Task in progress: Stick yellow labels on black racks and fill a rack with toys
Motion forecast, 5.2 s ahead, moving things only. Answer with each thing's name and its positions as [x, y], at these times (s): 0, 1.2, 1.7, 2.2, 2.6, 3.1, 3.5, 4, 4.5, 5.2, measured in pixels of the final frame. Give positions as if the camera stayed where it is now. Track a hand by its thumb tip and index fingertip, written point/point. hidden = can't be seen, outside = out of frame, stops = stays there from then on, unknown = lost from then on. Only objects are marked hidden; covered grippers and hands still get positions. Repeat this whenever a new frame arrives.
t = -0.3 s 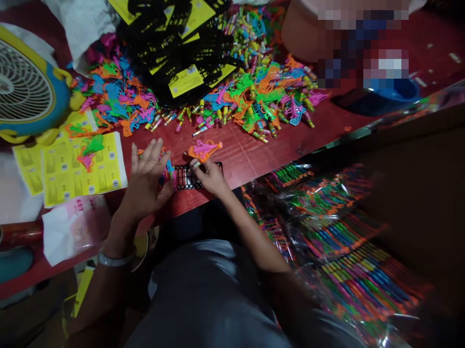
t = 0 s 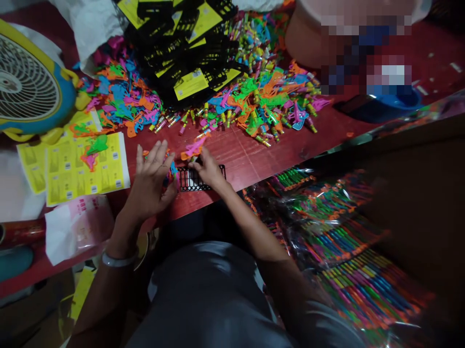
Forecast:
black plastic rack: [187, 179] [188, 177] [189, 177] [187, 178] [199, 177] [194, 178] stops
pink and orange toy gun: [194, 149] [178, 171] [178, 171] [178, 171] [178, 171] [178, 171] hidden hidden hidden hidden
green and pink toy gun: hidden hidden [218, 148] [208, 167] [192, 175] [184, 177] [179, 176] [181, 175] [181, 175] hidden
orange and pink toy gun: hidden hidden hidden hidden hidden hidden hidden hidden [233, 143] [195, 152]
right hand: [188, 164]/[188, 156] [200, 142]/[198, 138] [214, 159]/[215, 155] [193, 181]/[196, 182] [184, 187]/[182, 183] [189, 191]/[184, 186] [186, 190]/[181, 185] [198, 177]/[195, 179] [230, 155]/[230, 153] [186, 164]/[179, 158]

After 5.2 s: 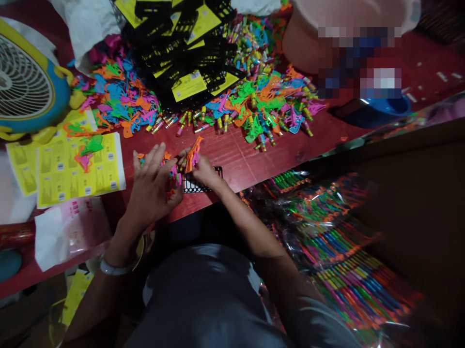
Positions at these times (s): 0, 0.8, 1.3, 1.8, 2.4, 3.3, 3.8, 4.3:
black plastic rack: [189, 183] [190, 181] [191, 180] [192, 180] [201, 180] [198, 181] [192, 182] [193, 184]
orange and pink toy gun: [193, 155] [181, 175] [181, 175] [181, 175] [181, 175] hidden hidden hidden
green and orange toy gun: hidden hidden hidden [261, 119] [194, 176] [188, 185] [184, 179] [184, 179]
left hand: [180, 185]/[182, 161] [183, 186]/[187, 163] [181, 184]/[184, 161] [180, 184]/[184, 159] [181, 185]/[184, 155] [194, 195]/[193, 174] [185, 184]/[189, 170] [185, 183]/[189, 161]
right hand: [184, 166]/[177, 159] [219, 138]/[218, 134] [246, 134]/[247, 133] [233, 143]/[235, 139] [186, 189]/[186, 189] [186, 194]/[181, 193] [250, 148]/[257, 149] unknown

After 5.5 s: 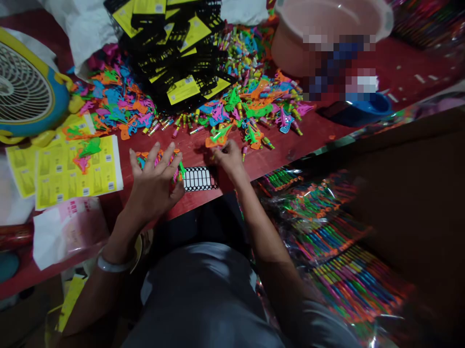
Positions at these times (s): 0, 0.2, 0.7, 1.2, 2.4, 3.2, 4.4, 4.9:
black plastic rack: [190, 179] [188, 181] [187, 176] [196, 175] [192, 176] [176, 167] [164, 183] [166, 180]
green and orange toy gun: [218, 137] [204, 171] [201, 173] [190, 177] [180, 181] [162, 185] [162, 185] hidden
green and orange toy gun: hidden hidden hidden hidden hidden hidden [204, 140] [165, 167]
left hand: [181, 181]/[183, 155] [182, 180]/[182, 154] [181, 181]/[182, 154] [181, 180]/[182, 153] [188, 184]/[187, 172] [185, 182]/[174, 168] [163, 193]/[160, 182] [164, 190]/[154, 157]
right hand: [207, 151]/[210, 150] [194, 176]/[196, 175] [184, 186]/[190, 187] [185, 188]/[183, 185] [188, 192]/[182, 192] unknown

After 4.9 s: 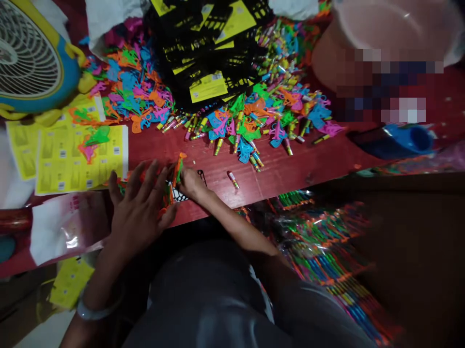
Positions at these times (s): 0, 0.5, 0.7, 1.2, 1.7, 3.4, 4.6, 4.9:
green and orange toy gun: [177, 172] [171, 186] [170, 190] hidden hidden hidden hidden hidden
blue toy gun: [246, 151] [246, 151] [246, 151] [243, 159] [254, 147] hidden hidden hidden
orange and green toy gun: hidden hidden hidden hidden [197, 172] [197, 172] [177, 171] [178, 172]
left hand: [175, 201]/[170, 166] [173, 200]/[179, 174] [174, 200]/[179, 177] [175, 199]/[178, 180] [176, 199]/[178, 181] [183, 196]/[180, 189] [177, 191]/[179, 185] [177, 191]/[180, 182]
right hand: [175, 178]/[165, 174] [176, 177]/[171, 174] [241, 157]/[240, 154] [252, 166]/[253, 167] [259, 160]/[258, 158] unknown

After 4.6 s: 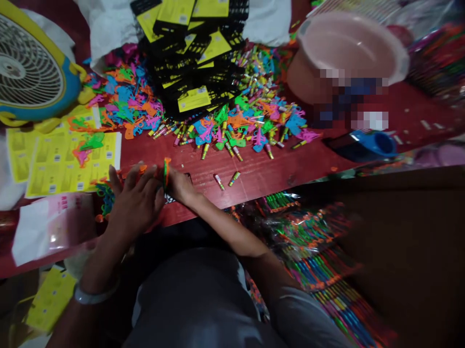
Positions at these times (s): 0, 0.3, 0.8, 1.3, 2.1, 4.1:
black plastic rack: [167, 196] [168, 195] [184, 180] [183, 182] [169, 199] [171, 183]
orange and green toy gun: [166, 174] [167, 174] [164, 180] [165, 180] [163, 183] [166, 185]
left hand: [163, 190]/[166, 184] [163, 190]/[167, 182] [163, 190]/[167, 181] [164, 190]/[167, 179] [164, 190]/[171, 177] [159, 192]/[167, 167]
right hand: [166, 181]/[158, 170] [166, 183]/[156, 171] [163, 180]/[156, 173] [163, 181]/[156, 174] [164, 181]/[159, 180] unknown

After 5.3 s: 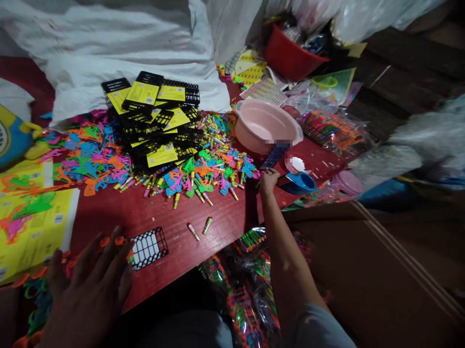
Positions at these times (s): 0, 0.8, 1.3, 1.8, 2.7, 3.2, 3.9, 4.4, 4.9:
right hand: [262, 174]/[270, 170] [262, 173]/[269, 169] [263, 174]/[270, 171] [263, 174]/[272, 170] [262, 173]/[271, 170] [262, 175]/[271, 171] [269, 165]/[277, 159] [268, 161]/[278, 152] [270, 159]/[280, 148]

